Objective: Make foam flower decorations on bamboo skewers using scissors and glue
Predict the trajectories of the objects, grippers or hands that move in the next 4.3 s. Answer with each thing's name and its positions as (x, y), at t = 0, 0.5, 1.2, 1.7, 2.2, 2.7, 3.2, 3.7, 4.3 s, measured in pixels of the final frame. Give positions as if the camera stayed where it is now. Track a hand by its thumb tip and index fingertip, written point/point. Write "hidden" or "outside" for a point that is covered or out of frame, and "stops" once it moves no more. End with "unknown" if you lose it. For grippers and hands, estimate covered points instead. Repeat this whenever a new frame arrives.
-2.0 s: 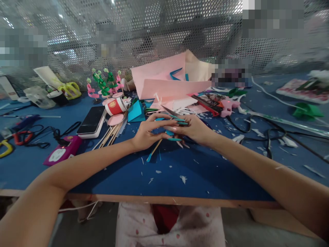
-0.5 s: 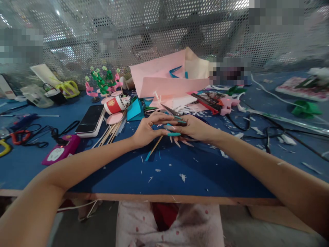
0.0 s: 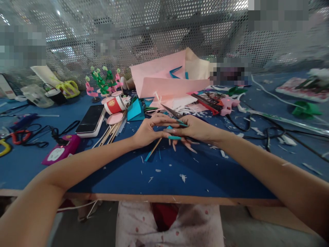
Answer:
small teal foam petal: (174, 138) (174, 133) (174, 134) (175, 136) (174, 132) (164, 117) (166, 119) (168, 121) (170, 124)
left hand: (172, 137)/(176, 122) (173, 134)/(173, 119) (172, 134)/(173, 118) (173, 136)/(173, 120) (172, 133)/(173, 117) (164, 119)/(166, 125) (166, 123)/(163, 132) (166, 122)/(166, 129) (168, 125)/(169, 131)
right hand: (167, 133)/(171, 142) (166, 124)/(169, 134) (165, 127)/(170, 134) (164, 123)/(168, 134) (167, 122)/(164, 129) (167, 121)/(175, 130) (166, 120)/(170, 132) stops

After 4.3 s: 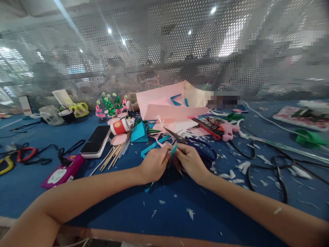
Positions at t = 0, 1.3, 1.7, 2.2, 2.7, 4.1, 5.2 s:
small teal foam petal: (174, 150) (177, 154) (173, 146) (168, 144) (171, 147) stops
right hand: (168, 148)/(174, 158) (171, 148)/(175, 161) (172, 146)/(176, 159) (173, 150)/(171, 150) (176, 156)/(175, 159) (172, 148)/(176, 158) (172, 150)/(173, 157)

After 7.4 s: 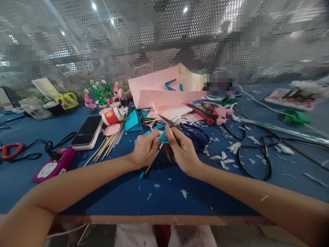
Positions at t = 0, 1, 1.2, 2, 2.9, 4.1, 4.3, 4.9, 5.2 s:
small teal foam petal: (162, 136) (165, 136) (166, 137) (165, 137) (164, 138) (164, 129) (164, 130) (162, 129) (161, 128)
left hand: (162, 137)/(159, 145) (164, 139)/(161, 148) (165, 141)/(160, 150) (165, 141)/(162, 150) (165, 144)/(165, 150) (163, 134)/(158, 144) (164, 135)/(159, 146) (163, 131)/(164, 137) (163, 130)/(164, 139)

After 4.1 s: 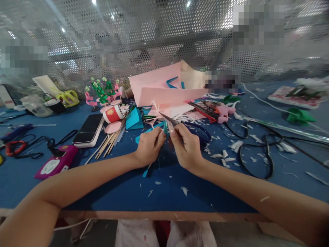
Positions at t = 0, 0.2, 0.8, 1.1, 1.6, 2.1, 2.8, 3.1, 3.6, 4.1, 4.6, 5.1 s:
left hand: (165, 132)/(159, 142) (166, 133)/(160, 144) (164, 130)/(165, 135) (164, 129)/(165, 137) (163, 129)/(165, 136) (163, 133)/(163, 140) (163, 136)/(164, 142) (164, 137)/(166, 142) (163, 136)/(164, 140) (163, 134)/(159, 142) stops
right hand: (169, 132)/(171, 139) (170, 132)/(172, 141) (171, 131)/(172, 140) (171, 131)/(171, 141) (172, 133)/(170, 142) (171, 133)/(173, 144) stops

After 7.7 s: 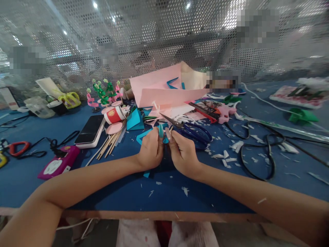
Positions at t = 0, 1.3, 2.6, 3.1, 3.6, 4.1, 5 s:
small teal foam petal: (161, 130) (164, 132) (172, 134) (175, 139) (176, 139) (162, 126) (162, 126)
left hand: (161, 135)/(164, 138) (165, 137)/(166, 142) (165, 133)/(169, 122) (172, 138)/(171, 131) (172, 138)/(165, 135) (163, 128)/(163, 135) (164, 129)/(164, 137)
right hand: (168, 137)/(174, 149) (169, 136)/(172, 147) (186, 121)/(173, 129) (170, 133)/(170, 136) (169, 132)/(173, 139) stops

